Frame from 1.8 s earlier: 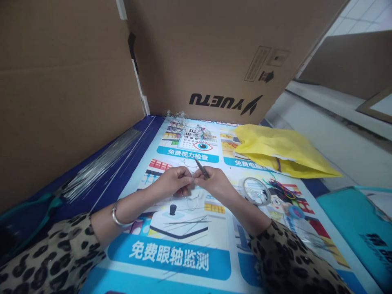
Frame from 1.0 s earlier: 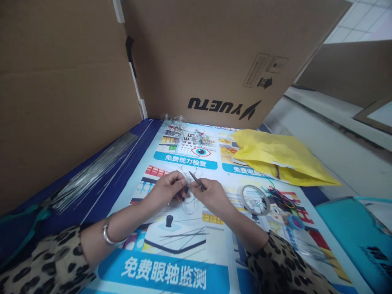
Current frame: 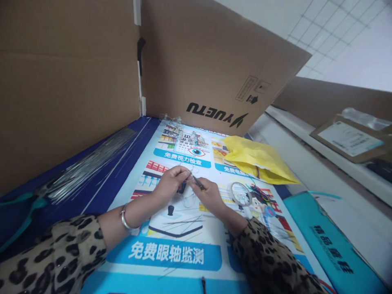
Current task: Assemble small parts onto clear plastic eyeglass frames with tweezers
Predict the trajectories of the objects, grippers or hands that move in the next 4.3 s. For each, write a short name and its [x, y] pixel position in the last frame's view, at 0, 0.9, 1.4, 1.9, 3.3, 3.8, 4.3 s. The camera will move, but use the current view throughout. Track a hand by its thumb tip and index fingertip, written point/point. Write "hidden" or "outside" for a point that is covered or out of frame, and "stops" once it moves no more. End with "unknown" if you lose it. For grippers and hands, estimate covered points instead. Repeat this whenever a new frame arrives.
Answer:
yellow-handled needle-nose pliers: [200, 185] [200, 183] [194, 178] [195, 180] stops
left hand: [190, 172]/[190, 177] [193, 178]/[190, 182] [193, 179]/[189, 182] [192, 181]/[189, 185] [185, 172]/[185, 177] [187, 174]/[186, 178] [187, 175]/[186, 178]
right hand: [192, 184]/[190, 185] [194, 182]/[192, 185] [191, 180]/[190, 183] [191, 182]/[192, 185] [195, 186]/[198, 185] stops

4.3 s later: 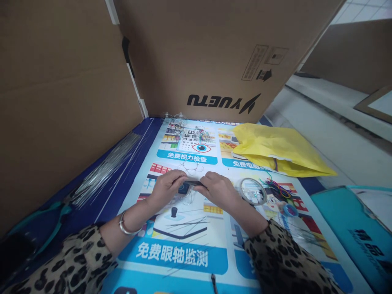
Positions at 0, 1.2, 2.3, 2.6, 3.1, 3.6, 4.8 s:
yellow-handled needle-nose pliers: [198, 184] [201, 181] [200, 179] [200, 179] [200, 181] [201, 181] [193, 210]
left hand: [185, 178]/[187, 180] [185, 175]/[186, 180] [185, 178]/[187, 181] [187, 178]/[187, 182] [188, 178]/[186, 183] [187, 176]/[185, 182] [181, 180]/[178, 182]
right hand: [195, 189]/[202, 185] [197, 183]/[203, 185] [198, 184]/[206, 182] [199, 184]/[207, 182] [197, 185]/[206, 183] [195, 182]/[203, 187] [201, 208]/[201, 212]

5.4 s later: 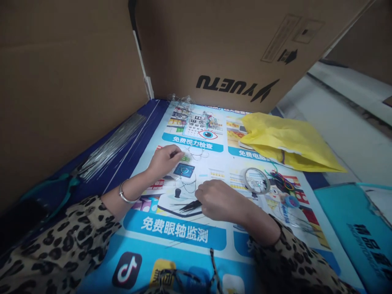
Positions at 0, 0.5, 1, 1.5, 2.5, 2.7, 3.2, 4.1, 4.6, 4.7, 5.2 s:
yellow-handled needle-nose pliers: [195, 204] [198, 202] [195, 205] [191, 214] [208, 188] [208, 188] [208, 183] [213, 159] [198, 151] [199, 149] [198, 144]
thin wire-like eyeglass frame: [191, 167] [190, 164] [191, 165] [191, 166] [192, 168] [194, 170] [195, 173] [192, 167] [191, 164] [191, 162] [191, 153]
left hand: [182, 154]/[181, 157] [177, 146]/[176, 151] [177, 146]/[176, 151] [178, 148]/[178, 152] [188, 160]/[189, 163] [189, 177]/[190, 183] [191, 188]/[190, 194] [176, 167]/[176, 172] [182, 167]/[182, 171] [183, 164]/[183, 169] [185, 154]/[185, 158]
right hand: [206, 201]/[204, 203] [208, 199]/[208, 203] [205, 201]/[205, 205] [204, 210]/[203, 213] [206, 194]/[197, 194] [209, 199]/[203, 197] [206, 193]/[203, 193] [201, 166]/[202, 164] [195, 161]/[194, 157] [195, 159]/[194, 155] [195, 153]/[195, 155]

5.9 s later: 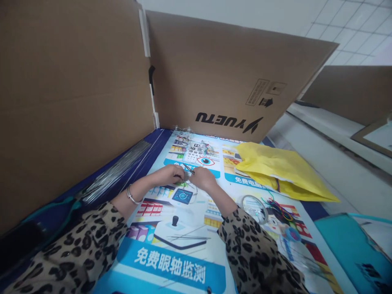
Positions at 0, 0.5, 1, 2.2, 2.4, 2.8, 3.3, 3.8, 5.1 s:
yellow-handled needle-nose pliers: [192, 171] [194, 172] [196, 173] [199, 182] [201, 181] [193, 199] [200, 172] [200, 172] [196, 163]
thin wire-like eyeglass frame: [189, 177] [189, 177] [189, 177] [188, 184] [188, 184] [178, 181] [186, 178] [191, 176] [193, 171]
left hand: [182, 181]/[184, 183] [183, 180]/[182, 184] [183, 172]/[186, 175] [175, 201]/[177, 198] [171, 201]/[175, 198] [163, 176]/[163, 177] [173, 175]/[173, 179] [179, 172]/[180, 173] [189, 170]/[190, 170]
right hand: [192, 178]/[193, 178] [195, 178]/[195, 178] [193, 177]/[194, 180] [199, 192]/[199, 193] [202, 191]/[203, 193] [195, 208]/[195, 209] [195, 178]/[196, 180] [198, 176]/[198, 177] [202, 167]/[199, 167]

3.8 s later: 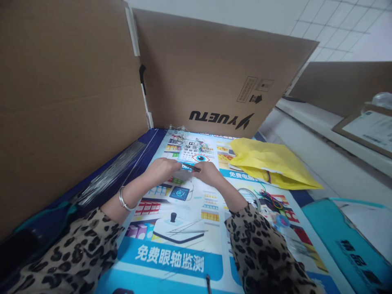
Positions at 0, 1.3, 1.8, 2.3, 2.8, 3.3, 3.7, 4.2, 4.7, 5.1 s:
yellow-handled needle-nose pliers: [195, 169] [192, 160] [193, 162] [194, 162] [197, 161] [201, 160] stops
left hand: [175, 170]/[176, 171] [185, 168]/[186, 168] [187, 167]/[186, 168] [183, 168]/[185, 168] [180, 166]/[182, 167] [182, 166]/[184, 168] [187, 166]/[185, 167] stops
right hand: [194, 173]/[194, 174] [197, 164]/[194, 164] [198, 166]/[194, 166] [195, 167]/[193, 168] [194, 170]/[191, 167] [191, 169]/[192, 166] stops

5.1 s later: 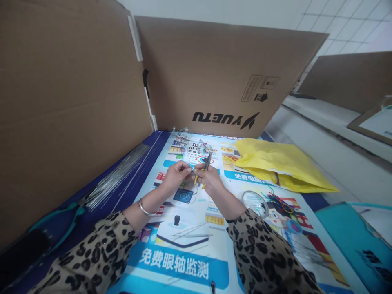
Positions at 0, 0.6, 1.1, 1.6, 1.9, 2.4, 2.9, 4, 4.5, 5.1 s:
yellow-handled needle-nose pliers: [207, 164] [206, 165] [205, 164] [201, 163] [204, 163] [206, 169] [199, 177] stops
left hand: [192, 170]/[189, 171] [192, 170]/[192, 167] [191, 169]/[192, 169] [189, 168]/[189, 170] [183, 161]/[183, 164] [186, 162]/[185, 166] [185, 162]/[183, 166] [187, 163]/[184, 168] stops
right hand: [193, 170]/[197, 168] [193, 170]/[198, 168] [193, 170]/[197, 169] [190, 172]/[194, 171] [198, 161]/[195, 164] [202, 170]/[201, 173] [201, 179]/[201, 174] [200, 178]/[201, 176] stops

